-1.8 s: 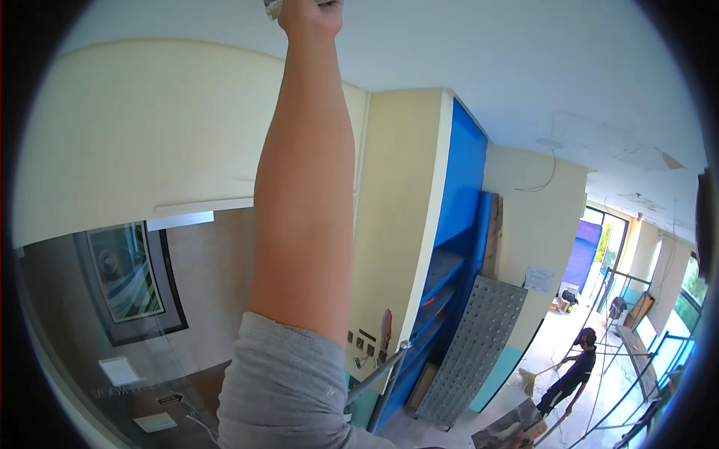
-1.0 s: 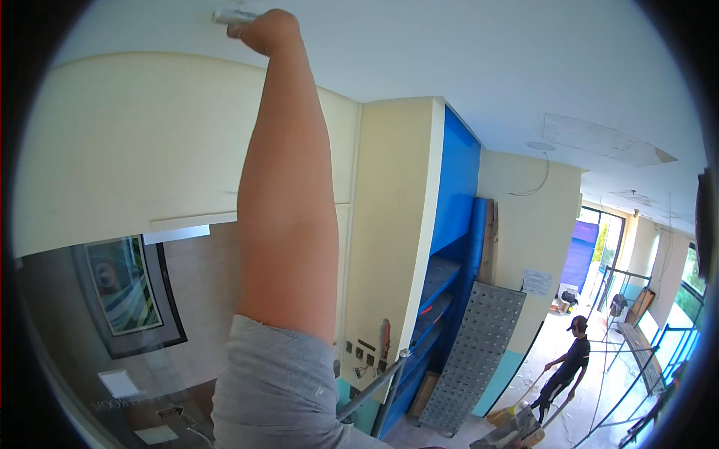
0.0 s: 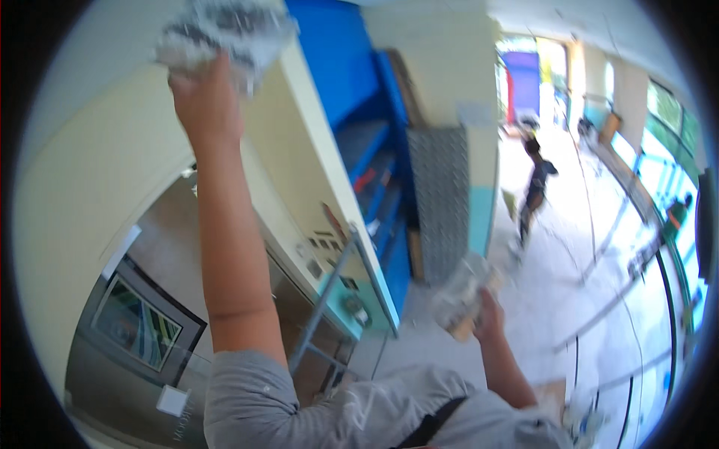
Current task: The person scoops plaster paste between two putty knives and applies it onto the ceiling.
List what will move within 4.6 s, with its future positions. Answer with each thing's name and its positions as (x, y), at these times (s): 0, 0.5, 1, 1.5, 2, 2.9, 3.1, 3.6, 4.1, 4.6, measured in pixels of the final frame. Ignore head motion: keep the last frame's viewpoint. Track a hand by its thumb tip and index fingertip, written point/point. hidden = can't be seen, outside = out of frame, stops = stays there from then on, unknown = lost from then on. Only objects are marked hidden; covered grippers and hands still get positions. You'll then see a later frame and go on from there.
small putty knife: (228, 40) (417, 315) (359, 349) (322, 329) (304, 294) (61, 89) (69, 72) (60, 82) hidden (192, 243)
wide putty knife with wooden grip: (466, 295) (447, 324) (416, 310) (401, 290) (364, 283) (452, 284) (475, 290) (468, 285) (436, 282) (348, 288)
left hand: (227, 50)/(206, 53) (414, 304)/(405, 300) (359, 339)/(345, 331) (318, 336)/(298, 328) (299, 308)/(285, 298) (52, 97)/(57, 87) unknown
right hand: (486, 290)/(478, 287) (455, 306)/(441, 307) (433, 297)/(418, 296) (418, 292)/(418, 277) (374, 295)/(376, 276) (460, 293)/(469, 294) (479, 302)/(492, 301) (475, 300)/(486, 295) (437, 285)/(446, 284) (363, 278)/(356, 278)

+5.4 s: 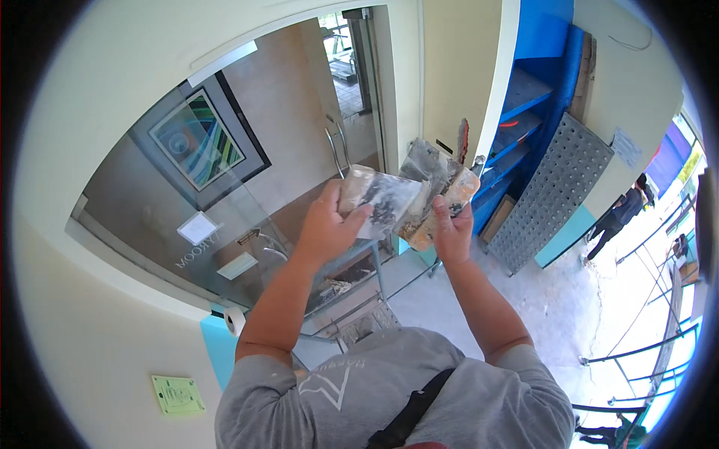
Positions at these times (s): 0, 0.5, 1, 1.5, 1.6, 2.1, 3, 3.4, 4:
small putty knife: (379, 202) (282, 87) hidden hidden hidden hidden hidden hidden (342, 214)
wide putty knife with wooden grip: (436, 191) (428, 191) (488, 231) (526, 269) (527, 264) (518, 258) (492, 238) (453, 210) (378, 234)
left hand: (366, 206)/(348, 189) (274, 95)/(255, 89) unknown
right hand: (436, 201)/(443, 187) (439, 195)/(449, 180) (492, 240)/(498, 243) (526, 276)/(526, 281) (525, 270)/(526, 277) (524, 263)/(526, 273) (499, 244)/(506, 245) (474, 211)/(472, 207) (390, 210)/(380, 212)

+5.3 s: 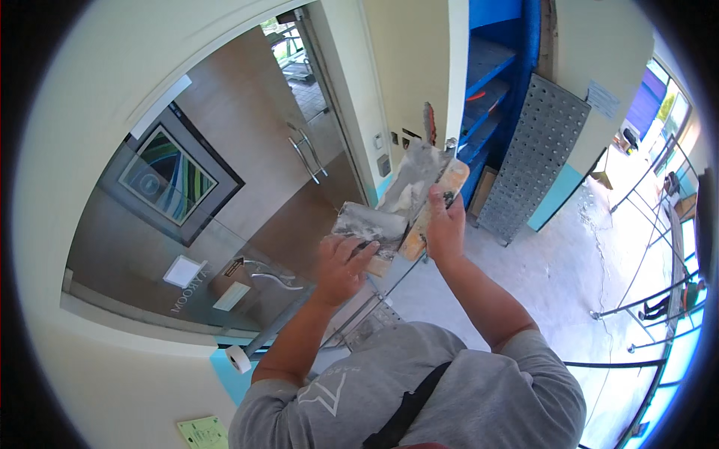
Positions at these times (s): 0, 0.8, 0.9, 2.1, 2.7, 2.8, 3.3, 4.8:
small putty knife: (368, 233) (310, 235) (315, 241) (268, 244) (218, 199) (187, 179) hidden hidden
wide putty knife with wooden grip: (422, 196) (358, 255) (358, 257) (335, 202) (271, 210) (262, 220) (350, 198) (427, 222)
left hand: (361, 262)/(375, 247) (299, 218)/(303, 220) (305, 224)/(308, 227) (270, 266)/(268, 248) (231, 222)/(218, 207) (200, 202)/(185, 189) unknown
right hand: (437, 189)/(438, 182) (362, 224)/(357, 234) (359, 226)/(354, 235) (351, 187)/(352, 184) (267, 217)/(276, 201) (265, 223)/(276, 209) (353, 197)/(363, 189) (429, 228)/(441, 226)

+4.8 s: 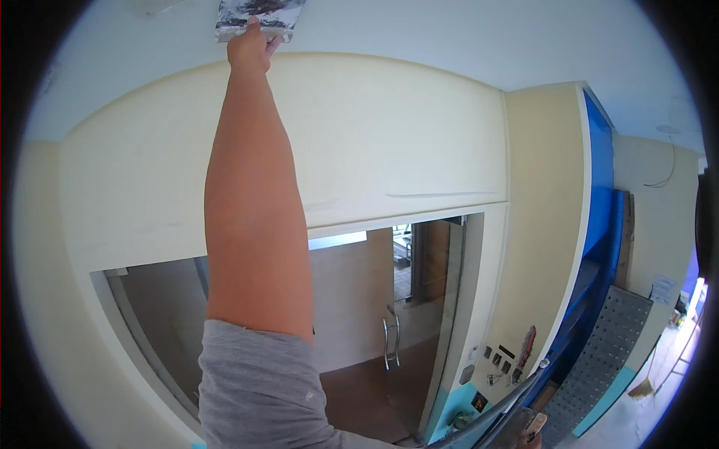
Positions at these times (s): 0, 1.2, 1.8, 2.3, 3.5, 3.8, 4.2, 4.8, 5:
small putty knife: (258, 17) (192, 1) (394, 401) outside (384, 444) (337, 399) (151, 157) (140, 31) (143, 16)
wide putty knife with wooden grip: (521, 430) (503, 427) (441, 434) outside (461, 409) (396, 424) (411, 425) (441, 428) (446, 427)
left hand: (255, 18)/(260, 31) (189, 9)/(158, 30) (392, 406)/(381, 392) (389, 440)/(371, 441) outside (336, 423)/(340, 410) (152, 178)/(139, 181) (138, 33)/(118, 39) (128, 31)/(106, 39)
right hand: (524, 434)/(530, 433) (508, 431)/(516, 427) (458, 423)/(447, 421) (447, 437)/(436, 437) (478, 407)/(479, 395) (392, 433)/(398, 416) (418, 416)/(422, 411) (439, 446)/(437, 438) outside/(443, 443)

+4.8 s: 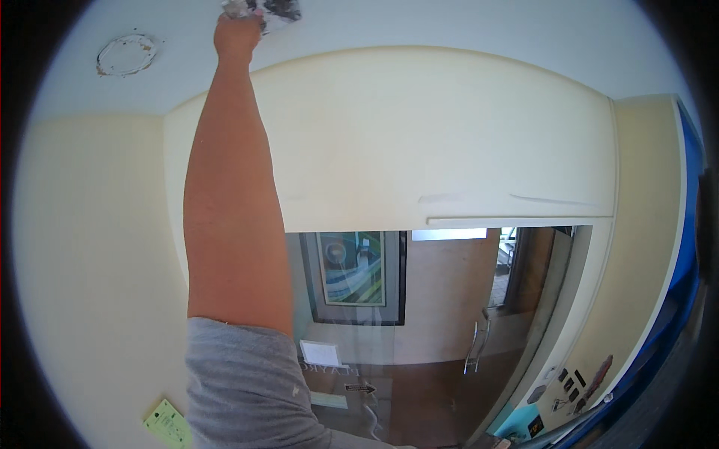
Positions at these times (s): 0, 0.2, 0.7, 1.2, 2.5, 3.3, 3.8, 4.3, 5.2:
small putty knife: (263, 10) outside outside (229, 123) outside hidden hidden hidden hidden
wide putty knife with wooden grip: (491, 442) (496, 442) (512, 442) outside hidden hidden hidden hidden hidden
left hand: (261, 11)/(237, 17) (247, 10)/(219, 16) outside/(223, 3) (237, 147)/(237, 139) outside unknown

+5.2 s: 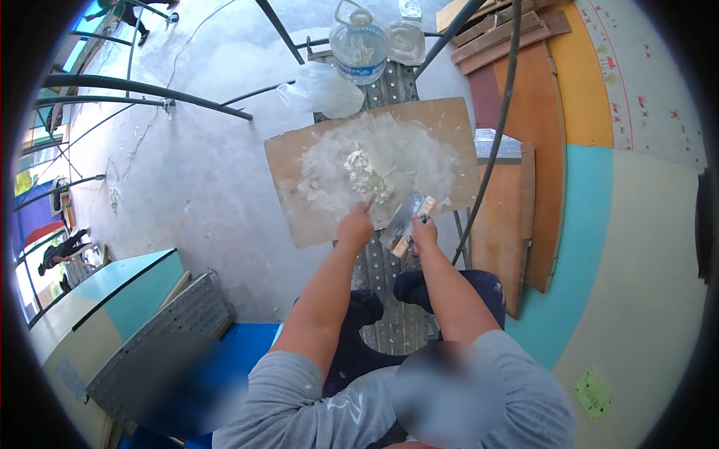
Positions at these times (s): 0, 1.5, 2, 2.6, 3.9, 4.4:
small putty knife: (370, 202) hidden hidden hidden outside outside
wide putty knife with wooden grip: (408, 222) outside hidden hidden outside outside

